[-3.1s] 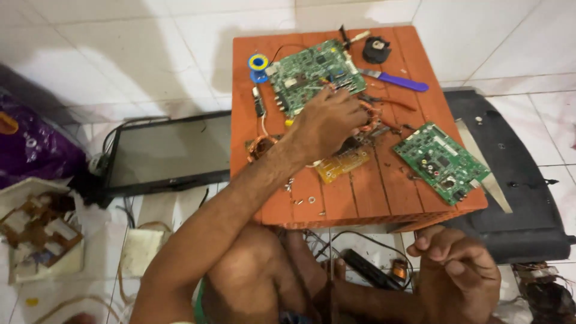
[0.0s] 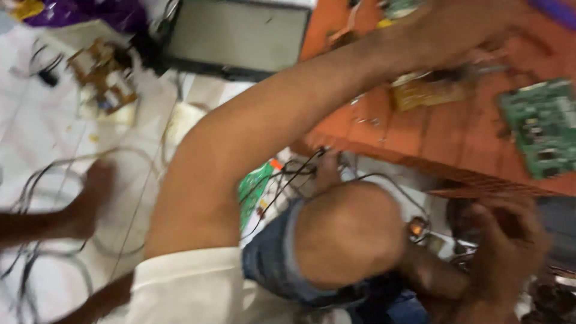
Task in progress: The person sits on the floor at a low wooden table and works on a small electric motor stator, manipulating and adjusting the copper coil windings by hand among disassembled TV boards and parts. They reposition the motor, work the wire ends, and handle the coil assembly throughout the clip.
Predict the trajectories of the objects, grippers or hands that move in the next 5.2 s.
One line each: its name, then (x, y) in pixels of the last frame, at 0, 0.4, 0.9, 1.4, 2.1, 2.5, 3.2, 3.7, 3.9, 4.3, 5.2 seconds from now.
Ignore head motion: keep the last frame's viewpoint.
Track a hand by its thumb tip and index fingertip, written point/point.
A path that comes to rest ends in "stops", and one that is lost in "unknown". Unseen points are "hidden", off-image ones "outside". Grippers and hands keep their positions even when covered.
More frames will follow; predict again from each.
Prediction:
motor stator with copper windings: hidden (519, 51) (539, 23) (541, 20) (538, 23) (551, 19) (540, 29) (545, 24) (561, 7) (561, 7) (544, 30)
left hand: (507, 64)/(549, 48) (497, 37)/(494, 43) (502, 28)/(513, 28) (497, 27)/(507, 19) (499, 23)/(489, 31) (505, 27)/(508, 24) (502, 46)/(500, 36) (515, 41)/(505, 37) outside outside (537, 77)/outside
right hand: (478, 212)/(491, 207) (533, 177)/(547, 176) (531, 78)/(540, 76) (518, 78)/(525, 76) (504, 80)/(512, 73) (509, 72)/(515, 65) (511, 71)/(522, 64) (522, 60)/(522, 60) (532, 68)/(540, 61) (526, 72)/(538, 65) outside

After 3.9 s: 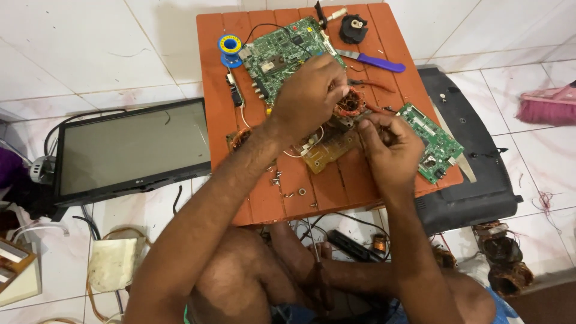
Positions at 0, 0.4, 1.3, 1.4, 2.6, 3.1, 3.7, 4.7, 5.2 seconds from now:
motor stator with copper windings: (349, 103) (349, 103) (358, 100) (359, 100) (392, 173) (385, 172) (381, 166) (375, 173) (373, 172)
left hand: (340, 87)/(336, 93) (366, 70)/(360, 71) (372, 125)/(342, 84) (376, 123)/(342, 87) (380, 194)/(410, 155) (357, 186)/(405, 159) (379, 194)/(391, 135) (350, 187)/(396, 166) (358, 174)/(382, 160)
right hand: (363, 127)/(365, 121) (361, 131)/(364, 124) (426, 125)/(415, 156) (426, 128)/(417, 157) (529, 185)/(510, 205) (520, 213)/(498, 231) (509, 211)/(487, 222) (504, 244)/(483, 254) unknown

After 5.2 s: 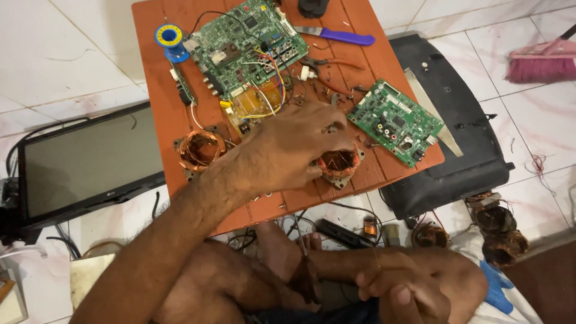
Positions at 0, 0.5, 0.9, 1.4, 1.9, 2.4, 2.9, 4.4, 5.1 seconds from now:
thin copper wire strand: hidden hidden hidden hidden hidden (354, 198) (352, 199) (364, 187) (397, 185)
left hand: (324, 165)/(346, 147) (336, 170)/(336, 164) (333, 171)/(336, 165) (335, 168)/(335, 164) (337, 170)/(337, 166) (339, 170)/(338, 165) (347, 173)/(332, 167) (351, 160)/(370, 150) (341, 153)/(342, 151)

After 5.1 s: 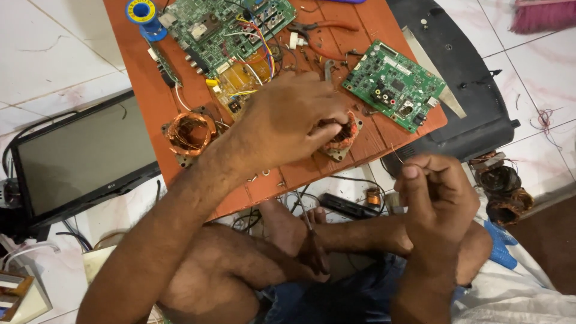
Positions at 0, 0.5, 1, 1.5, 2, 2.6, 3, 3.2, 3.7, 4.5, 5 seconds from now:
thin copper wire strand: (398, 157) (388, 187) (368, 164) (363, 164) (363, 163) (364, 160) (362, 160) (367, 155) (369, 152) (356, 154) (357, 156)
left hand: (336, 127)/(337, 124) (330, 135)/(325, 137) (333, 131)/(326, 138) (335, 135)/(325, 139) (334, 130)/(326, 136) (336, 134)/(323, 141) (337, 136)/(327, 142) (338, 135)/(328, 142) (342, 138)/(330, 141) (342, 134)/(323, 144) (343, 128)/(332, 136)
right hand: (407, 169)/(413, 165) (392, 193)/(398, 187) (372, 172)/(372, 170) (368, 172)/(367, 170) (367, 167)/(367, 164) (371, 163)/(367, 161) (369, 163)/(363, 164) (372, 158)/(367, 157) (373, 155)/(374, 152) (362, 159)/(362, 154) (360, 161)/(359, 154)

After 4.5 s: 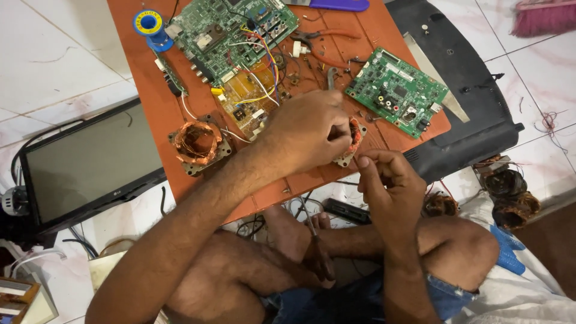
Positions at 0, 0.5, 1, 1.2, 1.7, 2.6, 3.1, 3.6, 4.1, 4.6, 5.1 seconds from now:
motor stator with copper windings: (346, 139) (346, 139) (344, 140) (344, 140) (344, 140) (344, 135) (343, 137) (342, 137) (340, 138) (339, 142) (332, 140)
thin copper wire strand: (358, 158) (359, 160) (374, 143) (366, 139) (373, 131) (385, 127) (391, 142) (388, 138) (374, 104) (376, 103) (370, 119)
left hand: (343, 139)/(325, 149) (344, 134)/(334, 141) (358, 114)/(352, 121) (365, 112)/(359, 117) (346, 119)/(355, 106) (337, 158)/(336, 146) (332, 151)/(332, 148) (328, 154)/(328, 140) (344, 159)/(338, 111) (334, 166)/(355, 122) (340, 157)/(356, 107)
right hand: (364, 163)/(364, 158) (362, 166)/(361, 159) (375, 161)/(378, 143) (364, 158)/(367, 131) (377, 142)/(383, 139) (397, 127)/(397, 124) (400, 146)/(403, 140) (398, 142)/(403, 137) (392, 92)/(391, 90) (394, 82)/(394, 83) (406, 84)/(406, 86)

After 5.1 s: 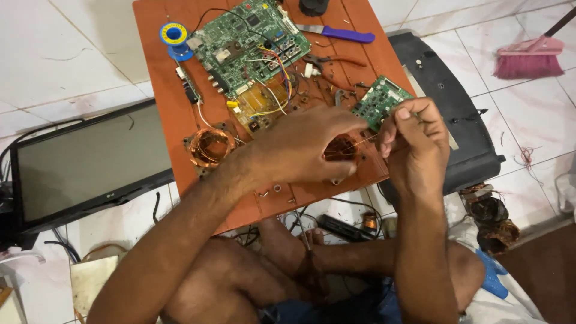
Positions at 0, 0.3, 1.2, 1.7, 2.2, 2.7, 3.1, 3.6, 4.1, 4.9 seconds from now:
thin copper wire strand: (371, 138) (389, 133) (403, 141) (396, 137) (380, 143) (369, 143) (366, 146) (368, 150) (356, 140) (384, 132)
left hand: (344, 170)/(359, 127) (351, 154)/(348, 150) (373, 137)/(375, 134) (377, 140)/(379, 139) (371, 142)/(367, 143) (339, 134)/(331, 142) (330, 131)/(326, 139) (335, 135)/(321, 140) (341, 138)/(330, 141) (345, 135)/(350, 130)
right hand: (403, 110)/(403, 112) (419, 112)/(417, 113) (435, 145)/(442, 145) (421, 149)/(429, 145) (387, 148)/(393, 144) (387, 150)/(390, 148) (391, 155)/(392, 151) (390, 155)/(393, 152) (361, 146)/(361, 136) (421, 117)/(414, 120)

